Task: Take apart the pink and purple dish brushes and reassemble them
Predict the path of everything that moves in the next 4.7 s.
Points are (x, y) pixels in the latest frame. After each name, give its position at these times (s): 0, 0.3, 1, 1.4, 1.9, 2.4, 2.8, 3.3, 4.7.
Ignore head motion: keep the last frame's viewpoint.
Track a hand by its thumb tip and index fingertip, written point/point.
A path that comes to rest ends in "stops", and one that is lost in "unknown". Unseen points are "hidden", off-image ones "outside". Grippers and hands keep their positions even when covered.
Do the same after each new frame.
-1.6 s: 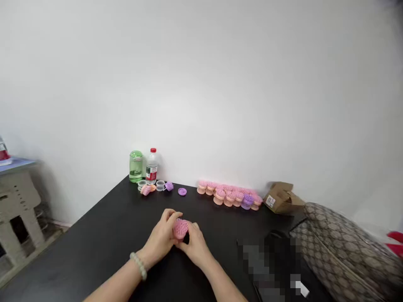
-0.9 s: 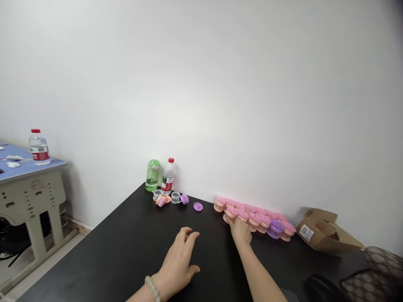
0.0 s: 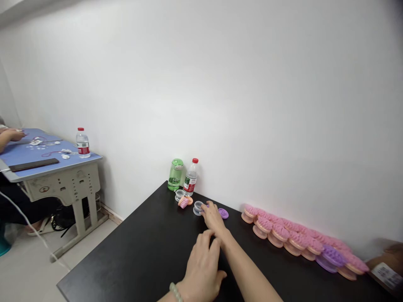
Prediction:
purple brush head: (218, 233) (221, 247) (256, 288) (255, 298) (261, 293) (253, 290) (256, 292) (266, 299) (265, 297)
clear plastic brush body: (198, 207) (213, 247) (228, 264) (238, 288) (242, 287) (236, 282) (238, 286) (247, 288) (246, 286)
left hand: (216, 277)/(223, 244) (208, 255)/(213, 235) (229, 270)/(220, 244) outside/(239, 282) (246, 300)/(240, 273) (242, 301)/(238, 269) outside/(240, 273) (256, 295)/(245, 271) (236, 257)/(235, 261)
right hand: (204, 213)/(199, 210) (218, 256)/(210, 249) (227, 289)/(237, 267) outside/(234, 273) (236, 295)/(244, 267) (244, 297)/(241, 265) (244, 296)/(245, 272) (246, 297)/(248, 276) (247, 293)/(249, 272)

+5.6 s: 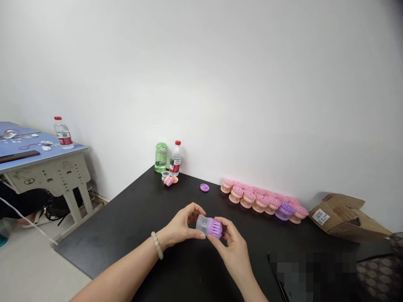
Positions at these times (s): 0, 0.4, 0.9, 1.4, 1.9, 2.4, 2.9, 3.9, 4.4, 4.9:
purple brush head: (215, 227) (212, 230) (206, 232) (184, 202) (180, 200) (181, 203) (189, 209) (194, 213) (192, 215) (191, 216)
clear plastic brush body: (203, 224) (200, 226) (196, 229) (193, 209) (190, 204) (191, 209) (198, 218) (201, 219) stops
purple round cap: (204, 187) (204, 187) (204, 187) (204, 187) (201, 188) (196, 217) (203, 223) (207, 223) stops
left hand: (209, 238)/(205, 217) (208, 227)/(201, 219) (199, 245)/(205, 226) (193, 212)/(186, 200) (192, 207)/(182, 198) (194, 209)/(185, 202) (202, 221)/(194, 208) (205, 221)/(199, 213) (204, 218)/(199, 216) (203, 215)/(199, 218)
right hand: (210, 233)/(213, 221) (210, 236)/(210, 221) (208, 239)/(208, 218) (207, 205)/(210, 199) (201, 191)/(200, 186) (196, 222)/(196, 210) (200, 228)/(206, 213) (204, 229)/(209, 214) (206, 230)/(209, 212) (212, 229)/(206, 216)

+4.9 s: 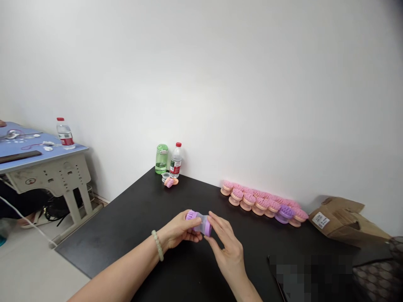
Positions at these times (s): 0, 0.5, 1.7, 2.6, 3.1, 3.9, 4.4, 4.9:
purple brush head: (191, 218) (193, 218) (194, 219) (216, 191) (218, 182) stops
clear plastic brush body: (201, 224) (203, 224) (204, 226) (215, 197) (217, 187) stops
purple round cap: (208, 226) (209, 227) (208, 229) (215, 201) (216, 189) stops
pink brush head: (169, 182) (169, 182) (169, 182) (169, 182) (169, 182) (189, 216) (211, 253) (209, 253)
clear plastic brush body: (166, 176) (166, 176) (166, 176) (166, 176) (166, 176) (182, 184) (212, 233) (213, 227)
peach round cap: (175, 180) (175, 180) (175, 180) (175, 180) (175, 180) (188, 194) (221, 257) (221, 257)
left hand: (203, 217)/(199, 220) (205, 225)/(196, 219) (203, 234)/(198, 216) (218, 192)/(215, 187) (214, 184)/(211, 179) (189, 194)/(188, 190) (210, 275)/(220, 236) (207, 231)/(206, 222)
right hand: (212, 231)/(206, 218) (207, 234)/(211, 217) (204, 234)/(204, 221) (203, 246)/(202, 229) (200, 247)/(199, 230) (205, 244)/(201, 230) (218, 225)/(214, 218) (212, 227)/(212, 218)

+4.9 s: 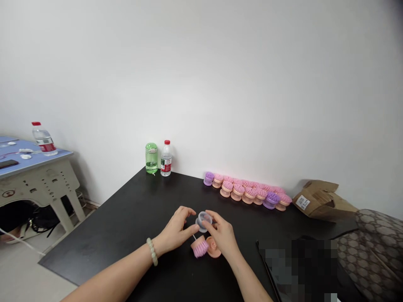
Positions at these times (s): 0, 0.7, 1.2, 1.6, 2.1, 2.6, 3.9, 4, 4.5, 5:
pink brush head: (200, 247) (198, 243) (206, 227) (213, 216) (205, 222) (205, 220) (204, 222) (203, 221) (200, 218) (201, 224)
clear plastic brush body: (204, 221) (184, 207) (188, 212) (191, 217) (193, 221) (192, 217) (193, 228) stops
left hand: (197, 226)/(196, 217) (192, 217)/(187, 203) (195, 224)/(193, 204) (197, 231)/(193, 210) (200, 238)/(194, 212) (197, 231)/(193, 210) (193, 228)/(193, 223) (193, 226)/(194, 222) (196, 227)/(195, 221) (198, 236)/(194, 220)
right hand: (203, 221)/(203, 212) (194, 256)/(191, 230) (212, 215)/(201, 214) (207, 222)/(213, 208) (202, 228)/(204, 211) (203, 228)/(207, 208) (203, 227)/(209, 207) (203, 228)/(210, 205) (206, 222)/(210, 203) (203, 225)/(209, 206)

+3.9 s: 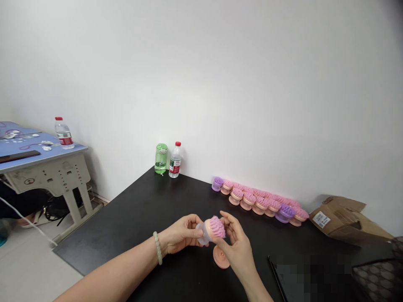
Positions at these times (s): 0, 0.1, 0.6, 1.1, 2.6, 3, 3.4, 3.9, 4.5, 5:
pink brush head: (215, 228) (214, 227) (211, 224) (212, 230) (219, 230) (214, 231) (209, 228) (195, 216) (192, 216) (195, 219)
clear plastic brush body: (203, 233) (202, 233) (201, 231) (201, 234) (207, 225) (203, 231) (198, 231) (205, 229) stops
peach round cap: (221, 257) (221, 257) (221, 257) (221, 257) (221, 257) (221, 257) (221, 257) (220, 255) (220, 225) (212, 230)
left hand: (204, 233)/(203, 228) (204, 231)/(204, 227) (207, 233)/(205, 226) (209, 243)/(203, 225) (208, 235)/(205, 218) (210, 243)/(208, 225) (204, 239)/(206, 222) (202, 238)/(198, 213) (201, 228)/(199, 213) (203, 233)/(202, 219)
right hand: (213, 234)/(219, 213) (213, 235)/(220, 211) (217, 229)/(221, 209) (213, 232)/(219, 212) (219, 224)/(216, 222) (214, 227)/(214, 224) (213, 229)/(214, 220) (228, 271)/(215, 246) (221, 231)/(222, 210) (207, 239)/(214, 219)

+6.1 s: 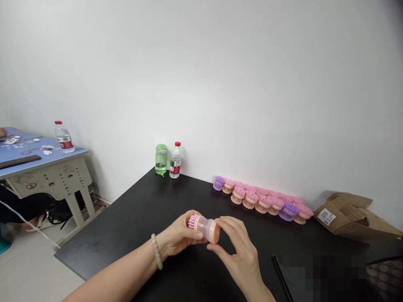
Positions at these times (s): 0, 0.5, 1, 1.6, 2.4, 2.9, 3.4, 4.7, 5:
pink brush head: (195, 222) (195, 223) (196, 223) (195, 224) (198, 229) (201, 227) (196, 221) (196, 223) (196, 224)
clear plastic brush body: (205, 227) (207, 229) (209, 230) (208, 231) (211, 235) (214, 234) (208, 229) stops
left hand: (206, 239)/(203, 220) (209, 240)/(199, 223) (209, 246)/(201, 220) (209, 235)/(195, 227) (211, 256)/(203, 223) (217, 254)/(208, 215) (208, 223)/(202, 221) (209, 232)/(201, 223) (209, 237)/(203, 222)
right hand: (210, 241)/(215, 223) (210, 241)/(216, 223) (209, 244)/(216, 225) (209, 244)/(215, 226) (212, 238)/(216, 237) (219, 222)/(213, 241) (208, 237)/(212, 225) (208, 241)/(213, 227) (208, 240)/(210, 227)

